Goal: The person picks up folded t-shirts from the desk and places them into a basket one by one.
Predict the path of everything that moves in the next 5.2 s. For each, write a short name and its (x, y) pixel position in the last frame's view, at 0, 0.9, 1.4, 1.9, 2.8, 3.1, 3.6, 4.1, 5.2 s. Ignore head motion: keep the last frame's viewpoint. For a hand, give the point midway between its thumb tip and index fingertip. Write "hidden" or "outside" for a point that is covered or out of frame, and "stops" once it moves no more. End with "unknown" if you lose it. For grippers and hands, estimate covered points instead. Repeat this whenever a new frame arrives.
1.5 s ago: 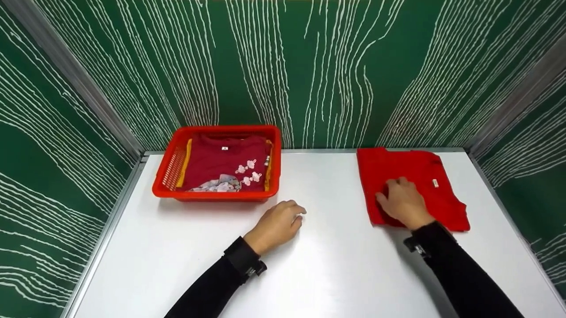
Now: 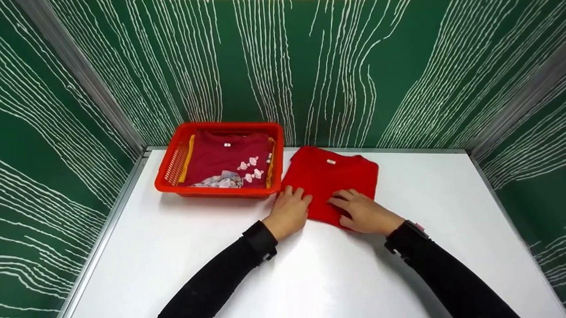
folded red t-shirt: (329, 186) (327, 193) (327, 214) (329, 218) (330, 219) (330, 220) (338, 212) (334, 185) (210, 173)
left hand: (321, 202) (317, 202) (316, 220) (316, 203) (308, 179) (309, 185) (318, 177) (299, 169) (168, 135)
right hand: (346, 207) (358, 200) (359, 222) (364, 211) (368, 185) (368, 185) (382, 175) (393, 164) (271, 141)

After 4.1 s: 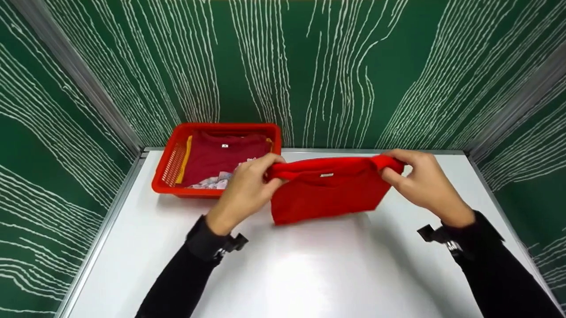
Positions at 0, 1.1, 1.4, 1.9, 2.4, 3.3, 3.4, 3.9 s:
folded red t-shirt: (331, 187) (206, 175) (206, 166) (209, 160) (217, 161) (222, 158) stops
left hand: (296, 171) (163, 136) (163, 119) (180, 110) (193, 129) (194, 119) (194, 120) unknown
right hand: (390, 166) (268, 143) (261, 131) (265, 126) (270, 136) (275, 125) (275, 126) unknown

